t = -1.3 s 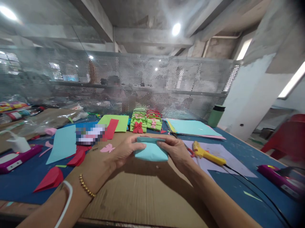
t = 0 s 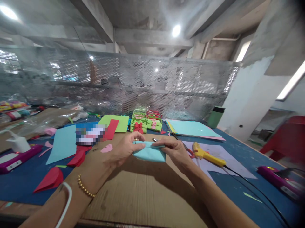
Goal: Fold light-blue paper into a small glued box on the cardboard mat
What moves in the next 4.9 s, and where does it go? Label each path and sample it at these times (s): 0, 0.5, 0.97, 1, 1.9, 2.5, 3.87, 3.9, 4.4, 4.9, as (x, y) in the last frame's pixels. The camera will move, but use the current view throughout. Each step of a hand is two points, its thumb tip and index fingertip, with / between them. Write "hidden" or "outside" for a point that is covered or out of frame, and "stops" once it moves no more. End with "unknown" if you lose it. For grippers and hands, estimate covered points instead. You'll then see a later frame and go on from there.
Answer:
small light-blue folded paper box: (150, 152) (150, 152) (150, 155) (149, 155) (149, 156) (148, 158) (150, 158) stops
left hand: (148, 145)/(144, 142) (147, 147)/(150, 141) (150, 147)/(149, 148) (150, 147)/(149, 148) (149, 148)/(148, 152) (149, 150)/(148, 154) (146, 149)/(139, 153) (146, 148)/(140, 153) (145, 146)/(138, 156) unknown
right hand: (159, 147)/(154, 147) (155, 144)/(158, 154) (154, 148)/(159, 154) (154, 148)/(159, 154) (154, 146)/(160, 156) (152, 147)/(157, 156) (153, 150)/(160, 157) (154, 150)/(161, 157) (154, 149)/(164, 156) (155, 149)/(164, 156)

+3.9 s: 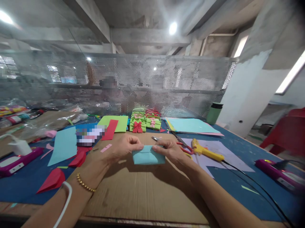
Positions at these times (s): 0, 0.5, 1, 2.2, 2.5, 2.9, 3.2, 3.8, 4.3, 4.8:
small light-blue folded paper box: (149, 155) (150, 154) (150, 153) (149, 150) (148, 153) (148, 154) (147, 157) (148, 151) (150, 149) (148, 154)
right hand: (152, 147)/(159, 154) (153, 146)/(162, 153) (153, 146)/(162, 153) (156, 141)/(163, 149) (155, 142)/(160, 150) (153, 144)/(160, 152) (151, 146)/(160, 154) (155, 142)/(164, 150) (157, 140)/(165, 147) (154, 143)/(161, 151)

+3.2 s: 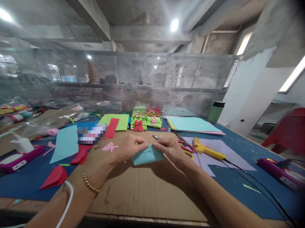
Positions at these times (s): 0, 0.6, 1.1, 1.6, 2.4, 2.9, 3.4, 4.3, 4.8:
small light-blue folded paper box: (148, 155) (150, 149) (152, 147) (150, 153) (147, 151) (147, 149) (149, 148) (150, 148) (148, 146)
left hand: (149, 145)/(146, 152) (145, 140)/(140, 147) (144, 139)/(140, 145) (149, 145)/(146, 150) (149, 145)/(142, 152) (147, 145)/(139, 150) (146, 143)/(139, 149) (145, 141)/(136, 146) (146, 140)/(140, 145)
right hand: (153, 145)/(162, 152) (156, 140)/(165, 149) (159, 138)/(166, 146) (155, 142)/(162, 150) (152, 144)/(155, 152) (151, 144)/(153, 151) (154, 145)/(157, 149) unknown

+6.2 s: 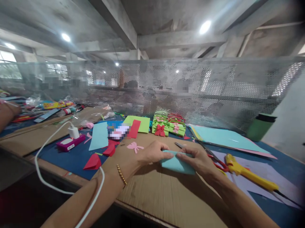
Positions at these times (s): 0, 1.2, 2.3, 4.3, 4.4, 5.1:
small light-blue folded paper box: (177, 163) (173, 148) (159, 150) stops
left hand: (174, 156)/(167, 159) (168, 154)/(169, 142) (100, 140)/(98, 139) (149, 156)/(152, 156) (133, 144)/(133, 143) (105, 142)/(105, 143)
right hand: (175, 154)/(179, 160) (183, 142)/(183, 147) unknown

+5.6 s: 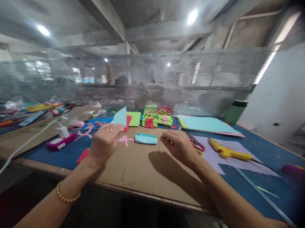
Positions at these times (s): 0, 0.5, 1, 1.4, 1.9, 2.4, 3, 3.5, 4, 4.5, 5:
long light-blue paper strip: (120, 120) (159, 163) (157, 163) (157, 161) (158, 160) stops
left hand: (117, 132)/(124, 127) (132, 164)/(144, 167) (138, 163)/(141, 169) (139, 155)/(137, 160) (139, 152)/(138, 156) (139, 152)/(138, 156) (138, 153)/(137, 154) (134, 154)/(134, 153) (133, 158)/(138, 159) (140, 164)/(142, 153) (145, 172)/(144, 159)
right hand: (164, 139)/(162, 141) (180, 168)/(170, 159) (180, 172)/(177, 177) (178, 165)/(180, 171) (177, 162)/(179, 163) (179, 162)/(179, 158) (180, 161)/(178, 158) (180, 160)/(178, 155) stops

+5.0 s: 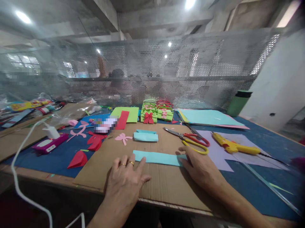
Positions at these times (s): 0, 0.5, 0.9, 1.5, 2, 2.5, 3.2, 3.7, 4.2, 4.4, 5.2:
left hand: (146, 173)/(145, 158) (144, 171)/(145, 157) (145, 171)/(145, 157) (145, 170)/(145, 157) (146, 175)/(145, 158) (158, 184)/(159, 160) (163, 185)/(161, 162) (163, 185)/(159, 162) (164, 184)/(159, 161) (159, 182)/(157, 160) (146, 169)/(143, 152)
right hand: (183, 157)/(179, 151) (184, 158)/(179, 150) (184, 158)/(179, 150) (184, 158)/(178, 151) (186, 159)/(181, 151) (190, 162)/(185, 153) (177, 175)/(165, 166) (201, 182)/(198, 183) (176, 179)/(168, 174) (176, 178)/(169, 172) (178, 178)/(172, 176)

